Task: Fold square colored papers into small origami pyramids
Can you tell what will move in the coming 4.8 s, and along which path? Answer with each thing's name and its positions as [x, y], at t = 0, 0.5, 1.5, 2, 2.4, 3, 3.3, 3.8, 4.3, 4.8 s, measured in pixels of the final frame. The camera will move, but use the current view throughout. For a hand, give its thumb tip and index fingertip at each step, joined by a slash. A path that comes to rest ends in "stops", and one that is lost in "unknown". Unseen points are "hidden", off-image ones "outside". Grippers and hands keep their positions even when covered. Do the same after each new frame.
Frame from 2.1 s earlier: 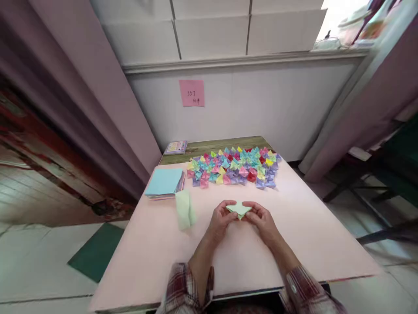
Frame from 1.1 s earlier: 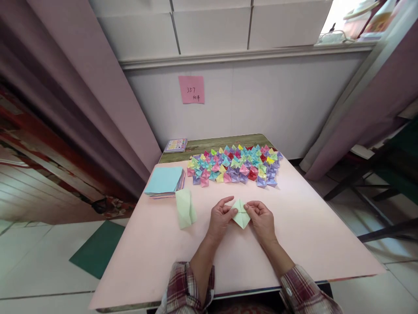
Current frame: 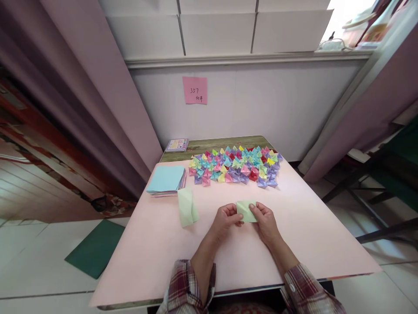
light green origami paper: [245, 212] [243, 204] [242, 204] [243, 209] [242, 206] [239, 206] [237, 205] [242, 216] [241, 216] [245, 207]
left hand: [244, 216]/[243, 214] [244, 212]/[241, 210] [237, 204]/[234, 204] [240, 209]/[238, 205] [239, 208]/[239, 207] [238, 206]/[234, 201] [241, 210]/[237, 206] [243, 211]/[241, 214] [242, 209]/[240, 217] [248, 218]/[244, 226]
right hand: [251, 206]/[249, 211] [244, 211]/[244, 210] [246, 209]/[246, 207] [249, 212]/[250, 208] [248, 213]/[249, 210] [244, 210]/[244, 205] [243, 211]/[243, 213] [245, 209]/[245, 213] [246, 208]/[247, 214] [251, 205]/[250, 209]

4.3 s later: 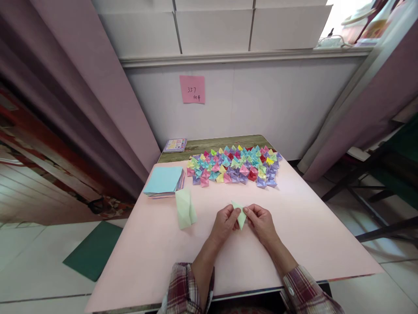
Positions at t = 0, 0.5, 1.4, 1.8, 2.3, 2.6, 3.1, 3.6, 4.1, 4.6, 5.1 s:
light green origami paper: [240, 217] [244, 208] [242, 209] stops
left hand: [241, 210]/[240, 218] [247, 219]/[244, 227] [242, 212]/[237, 209] [243, 213]/[238, 212] [239, 208]/[239, 213] [239, 210]/[240, 216] [241, 214]/[237, 210] [244, 215]/[243, 215] [241, 211]/[245, 218] [244, 216]/[245, 217] [243, 217]/[246, 215]
right hand: [245, 209]/[246, 215] [250, 206]/[250, 210] [248, 207]/[248, 210] [248, 207]/[248, 210] [251, 209]/[245, 213] [244, 212]/[240, 210] [244, 214]/[248, 215] [244, 211]/[244, 207] [243, 214]/[239, 210] stops

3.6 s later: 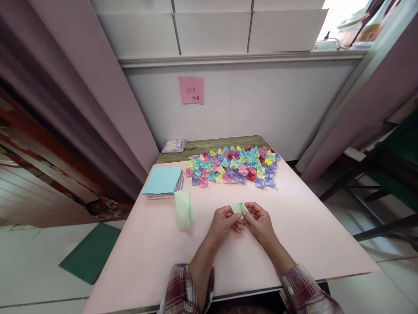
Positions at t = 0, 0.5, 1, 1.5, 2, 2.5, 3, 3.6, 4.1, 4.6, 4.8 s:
left hand: [243, 215]/[242, 215] [241, 211]/[244, 218] [244, 216]/[244, 217] [243, 217]/[245, 215] [239, 210]/[240, 211] [238, 209]/[244, 217] [237, 209]/[237, 209] [238, 210]/[238, 209] [239, 209]/[236, 209] [239, 209]/[237, 209] [234, 206]/[234, 207]
right hand: [244, 212]/[243, 207] [242, 214]/[239, 211] [243, 215]/[239, 211] [243, 214]/[242, 212] [243, 212]/[243, 213] [246, 211]/[249, 217] [244, 210]/[244, 211] [245, 211]/[245, 211] [244, 210]/[245, 214] [243, 211]/[245, 207] [242, 213]/[243, 206]

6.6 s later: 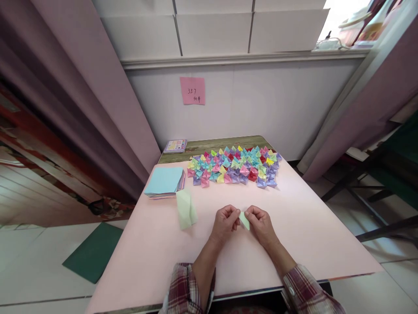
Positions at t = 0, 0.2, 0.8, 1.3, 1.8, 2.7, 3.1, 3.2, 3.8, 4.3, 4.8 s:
light green origami paper: [244, 220] [243, 211] [242, 207] [240, 208] stops
left hand: [240, 210]/[238, 218] [244, 213]/[243, 221] [242, 213]/[237, 210] [240, 211]/[236, 212] [240, 211]/[237, 212] [241, 212]/[237, 209] [240, 212]/[234, 206] [240, 212]/[236, 207] [242, 216]/[240, 217] [238, 213]/[238, 212] [240, 213]/[240, 212]
right hand: [245, 212]/[249, 222] [247, 210]/[247, 215] [247, 209]/[246, 208] [245, 210]/[244, 210] [245, 212]/[244, 211] [244, 212]/[245, 213] [240, 216]/[240, 211] [241, 215]/[241, 211] [245, 216]/[239, 214] [245, 219]/[234, 212] [245, 212]/[244, 210]

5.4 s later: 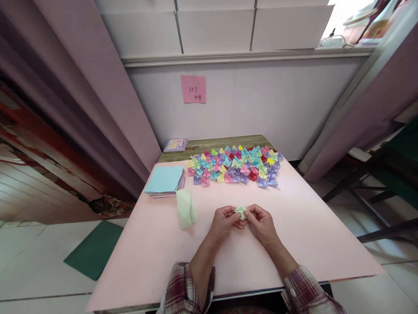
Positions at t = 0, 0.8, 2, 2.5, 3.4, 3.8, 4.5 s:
light green origami paper: [241, 212] [238, 210] [242, 211] [242, 210] [241, 211] [240, 209] [239, 198]
left hand: [242, 214]/[242, 215] [242, 213]/[241, 212] [241, 213]/[241, 209] [241, 212]/[240, 215] [241, 212]/[240, 214] [239, 212]/[240, 209] [225, 206]/[227, 201]
right hand: [245, 212]/[246, 216] [243, 213]/[243, 214] [245, 213]/[245, 212] [244, 212]/[245, 215] [242, 213]/[243, 214] [243, 212]/[243, 209] [245, 205]/[247, 193]

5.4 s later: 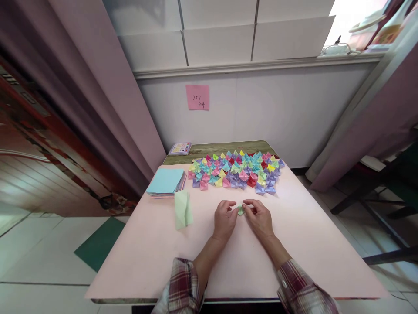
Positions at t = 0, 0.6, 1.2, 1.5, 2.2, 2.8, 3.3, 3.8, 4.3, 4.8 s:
light green origami paper: [240, 210] [237, 213] [232, 218] [232, 220] [232, 221] [234, 220] [236, 220] [238, 217] stops
left hand: [236, 209]/[236, 206] [232, 206]/[233, 202] [224, 217]/[225, 215] [223, 222]/[230, 221] [228, 221]/[230, 222] [227, 221]/[232, 220] [232, 219]/[235, 219] [234, 220]/[235, 220] [238, 218]/[237, 217] [237, 220]/[236, 217]
right hand: [244, 205]/[243, 204] [244, 207]/[245, 212] [243, 213]/[242, 212] [243, 218]/[239, 220] [240, 221]/[236, 221] [238, 222]/[238, 225] [243, 220]/[238, 218] [241, 217]/[242, 211] [245, 211]/[243, 209] [244, 220]/[240, 214]

